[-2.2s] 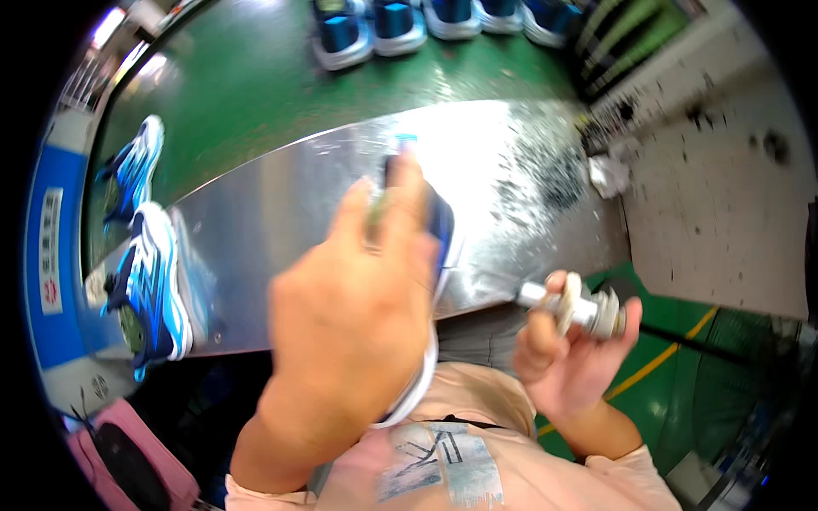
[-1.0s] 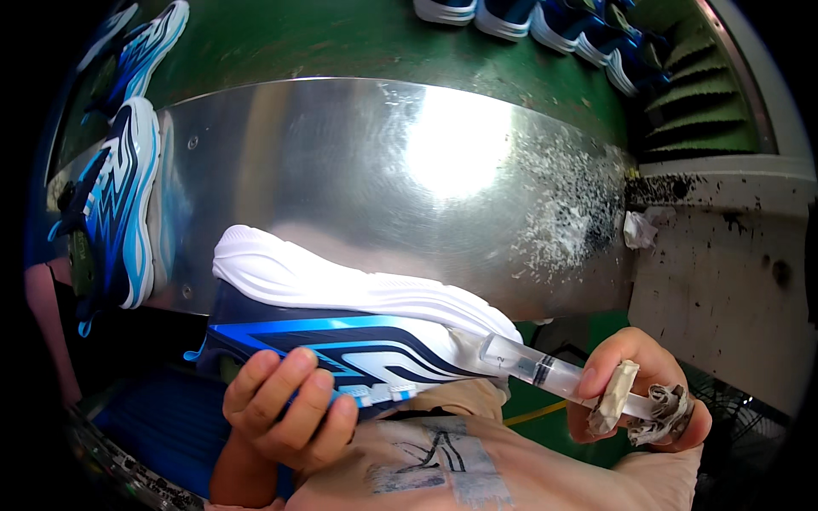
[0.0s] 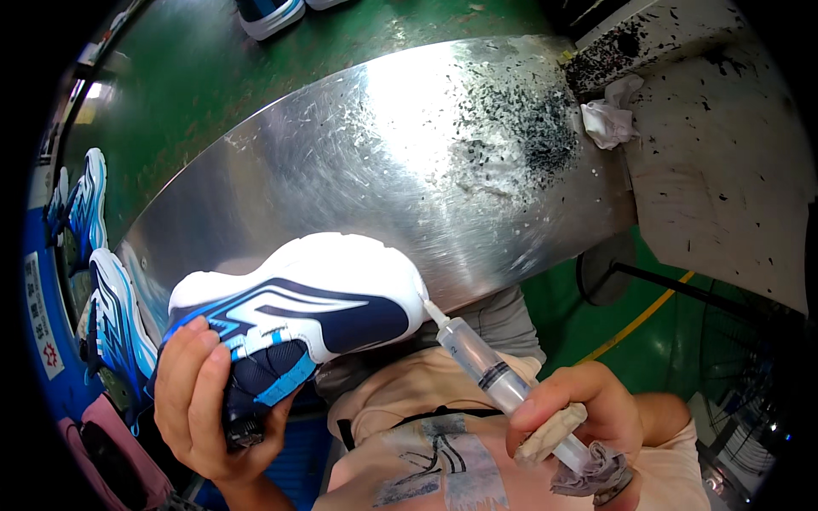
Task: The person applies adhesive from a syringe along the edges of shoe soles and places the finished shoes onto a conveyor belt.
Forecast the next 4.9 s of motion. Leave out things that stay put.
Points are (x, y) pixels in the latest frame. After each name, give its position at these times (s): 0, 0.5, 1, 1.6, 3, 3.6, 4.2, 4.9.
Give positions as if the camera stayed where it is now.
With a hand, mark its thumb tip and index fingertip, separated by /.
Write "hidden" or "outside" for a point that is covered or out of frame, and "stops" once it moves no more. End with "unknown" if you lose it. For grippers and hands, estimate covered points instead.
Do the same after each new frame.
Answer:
clear syringe with taped grip: (518, 399) (489, 358) (486, 363) (486, 223) (525, 242) (573, 164) (590, 177) (619, 196)
blue sneaker with white sole: (291, 322) (283, 268) (278, 255) (324, 289) (302, 303) (172, 40) (206, 29) (206, 29)
blue sneaker with white sole: (87, 204) (87, 204) (87, 204) (87, 204) (87, 204) (87, 204) (93, 201) (175, 245)
left hand: (281, 382)/(218, 348) (248, 317)/(197, 222) (239, 289)/(208, 191) (305, 353)/(236, 290) (284, 380)/(210, 322) (170, 41)/(137, 37) (93, 233)/(83, 230) (171, 330)/(112, 274)
right hand: outside/(525, 397) outside/(488, 366) outside/(473, 382) (438, 376)/(476, 223) (689, 237)/(511, 232) (502, 262)/(555, 163) (684, 202)/(580, 173) (653, 268)/(597, 170)

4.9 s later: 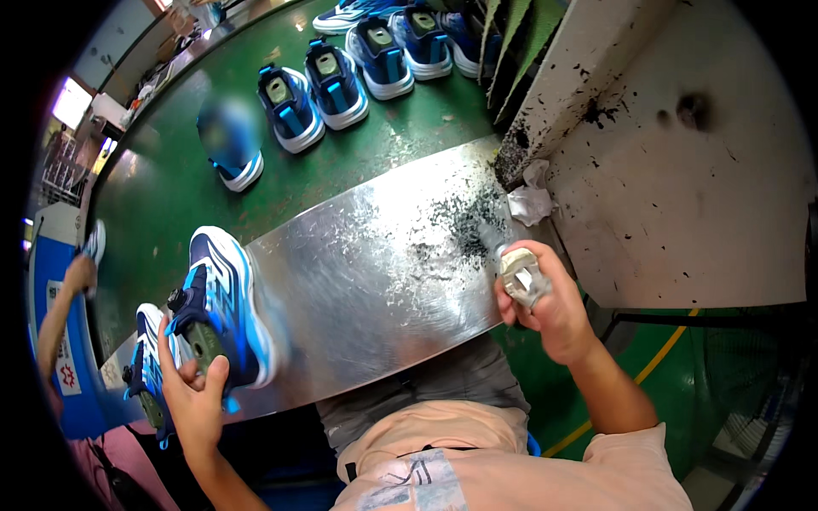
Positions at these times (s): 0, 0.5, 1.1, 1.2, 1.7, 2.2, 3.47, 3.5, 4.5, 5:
clear syringe with taped grip: (514, 266) (488, 293) (474, 312) (439, 305) (183, 335) (185, 336) (353, 410) (358, 409) (429, 348) (457, 343)
blue sneaker with white sole: (224, 310) (252, 319) (273, 375) (274, 375) (305, 360) (330, 352) (275, 373) (274, 373) (324, 313) (382, 309)
left hand: (214, 369)/(169, 322) (246, 355)/(252, 295) (299, 411)/(296, 402) (300, 412)/(298, 402) (312, 422)/(310, 410) (315, 426)/(312, 413) (297, 410)/(296, 402) (296, 409)/(296, 401) (293, 378)/(279, 305) (347, 369)/(297, 291)
right hand: (535, 312)/(508, 248) (478, 350)/(478, 284) (490, 352)/(485, 287) (552, 351)/(445, 281) (130, 236)/(171, 329) (113, 254)/(177, 331) (400, 469)/(368, 399) (417, 465)/(373, 400) (526, 337)/(410, 350) (552, 349)/(432, 339)

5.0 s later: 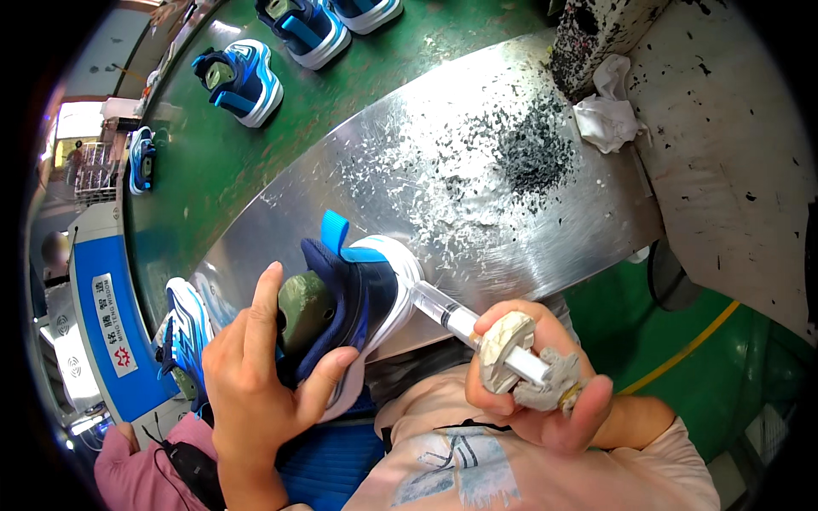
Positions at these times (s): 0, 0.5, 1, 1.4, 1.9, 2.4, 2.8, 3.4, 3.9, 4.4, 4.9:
clear syringe with taped grip: (488, 340) (442, 398) (538, 294) (270, 315) (273, 398) (438, 435) (496, 420) (464, 383) (538, 305) (332, 246) (334, 243)
blue sneaker with white sole: (345, 313) (364, 329) (336, 300) (295, 372) (317, 370) (327, 374) (320, 361) (324, 306) (263, 250) (255, 276) (261, 276)
left hand: (351, 351)/(277, 262) (350, 313)/(276, 269) (375, 361)/(337, 289) (308, 403)/(300, 413) (332, 422)/(319, 425) (313, 409)/(301, 417) (321, 396)/(266, 388) (309, 353)/(249, 289) (230, 260)/(221, 225) (222, 270)/(208, 253) (219, 263)/(206, 253)
right hand: (626, 387)/(461, 316) outside/(429, 376) (634, 263)/(528, 279) (219, 186)/(267, 306) (153, 433)/(324, 374) outside/(459, 409) outside/(488, 387) outside/(463, 381) (585, 484)/(535, 285) (313, 314)/(328, 212) (320, 304)/(326, 208)

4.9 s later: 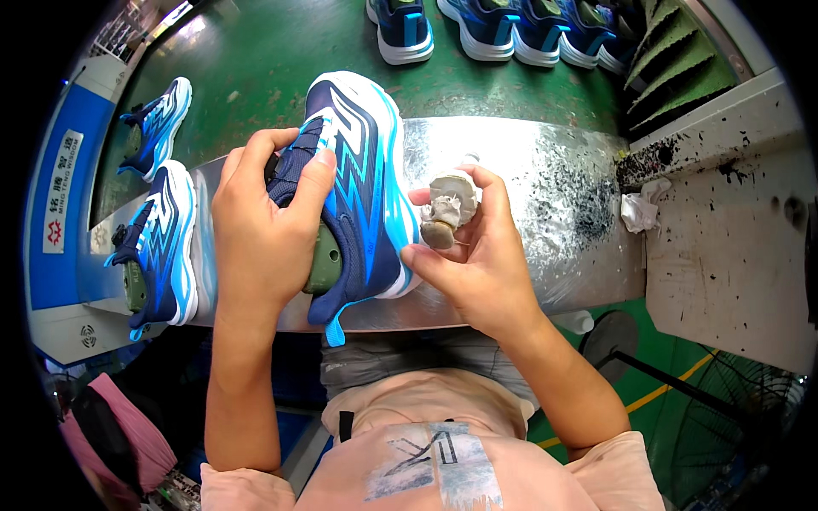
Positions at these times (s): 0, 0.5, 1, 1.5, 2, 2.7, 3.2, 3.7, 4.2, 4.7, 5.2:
clear syringe with taped grip: (451, 204) (556, 249) (566, 250) (566, 252) (550, 240) (597, 258) (571, 269) (560, 281) (565, 274) (293, 166) (248, 181)
blue sneaker with white sole: (348, 198) (296, 103) (339, 22) stops
blue sneaker with white sole: (156, 128) (156, 128) (156, 128) (164, 131) (266, 171) (349, 220) (343, 228) (343, 246) (339, 262) (362, 286) (396, 287)
left hand: (324, 157)/(294, 141) (258, 60)/(260, 61) (274, 15)/(264, 3) (148, 145)/(140, 152) (225, 228)/(197, 234) (316, 270)/(352, 210) (324, 281)/(352, 211) (322, 300)/(352, 242) (331, 319)/(347, 280) (366, 373)/(378, 356) (384, 391)/(386, 366)
right hand: (407, 252)/(451, 173) (502, 312)/(564, 223) (501, 315)/(552, 256) (508, 316)/(557, 256) (512, 276)/(550, 217) (570, 308)/(588, 245) (535, 328)/(563, 254) (526, 337)/(557, 267) (538, 323)/(569, 257) outside/(269, 130) (255, 18)/(237, 172)

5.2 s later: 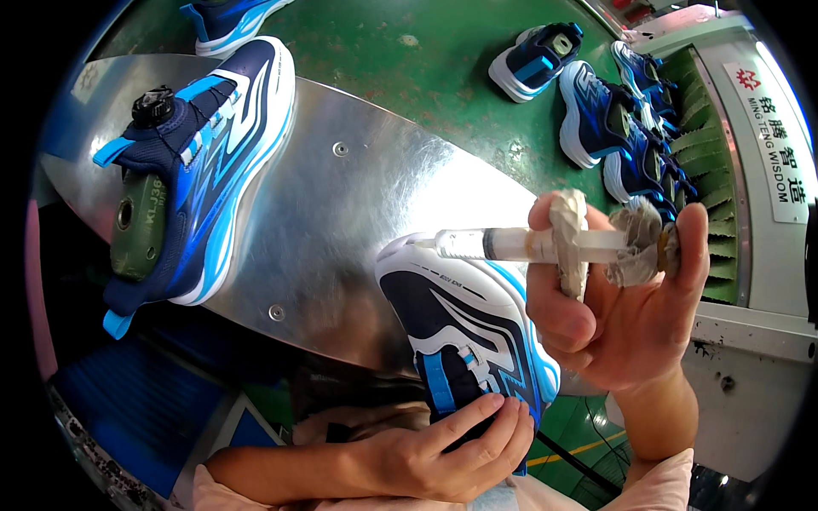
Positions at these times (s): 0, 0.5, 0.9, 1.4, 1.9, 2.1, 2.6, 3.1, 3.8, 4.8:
clear syringe with taped grip: (543, 245) (601, 349) (592, 414) (586, 424) (581, 413) (579, 419) (595, 410) (602, 415) (588, 368) (608, 433)
blue sneaker with white sole: (470, 342) (464, 341) (476, 344) (505, 359) (520, 361) (523, 362) (563, 350) (567, 374) (561, 371) (471, 390)
left hand: (503, 448)/(514, 429) (492, 444)/(505, 431) (482, 433)/(496, 421) (491, 417)/(508, 401) (494, 412)/(525, 377) (495, 408)/(535, 366) (533, 385)/(592, 313) (569, 366)/(593, 312) (542, 412)/(596, 372) (440, 437)/(448, 452)
right hand: (701, 183)/(527, 217) (726, 371)/(578, 328) (678, 445)/(564, 396) (662, 442)/(588, 416) (642, 429)/(567, 406) (633, 445)/(576, 409) (633, 437)/(564, 393) (624, 453)/(579, 399) (617, 368)/(598, 359) (682, 448)/(589, 425)

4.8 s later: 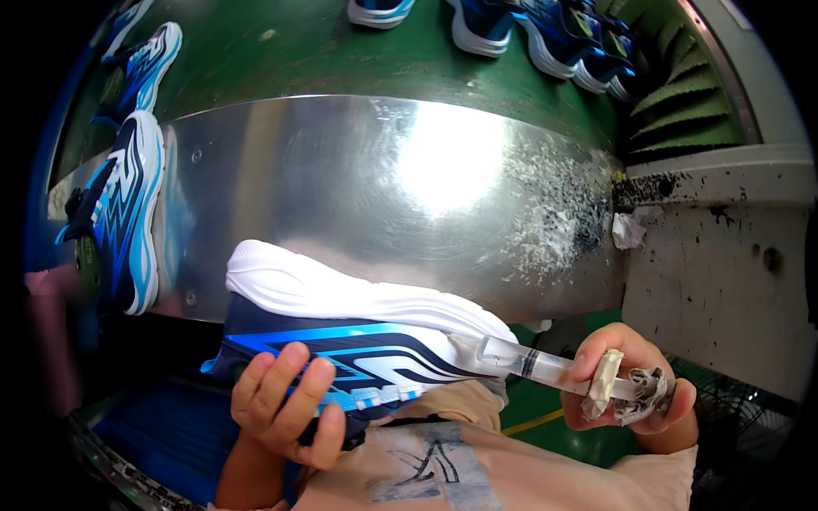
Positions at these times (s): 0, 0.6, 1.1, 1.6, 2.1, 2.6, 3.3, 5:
clear syringe with taped grip: (569, 374) (591, 371) (561, 361) (522, 378) (611, 310) (573, 276) (555, 263) (580, 259)
blue sneaker with white sole: (360, 335) (387, 321) (425, 273) (428, 235) (375, 145) (369, 266) (368, 268) outside
left hand: (339, 394)/(331, 409) (349, 368)/(328, 353) (363, 309)/(380, 222) (414, 266)/(374, 145) (313, 156)/(312, 63) (333, 340)/(291, 283) (332, 334)/(291, 277) outside
right hand: (710, 394)/(547, 362) (680, 397)/(567, 360) (622, 456)/(561, 352) (543, 485)/(526, 387) (612, 430)/(600, 310) (552, 344)/(561, 266) (632, 273)/(547, 245) (548, 328)/(568, 271)

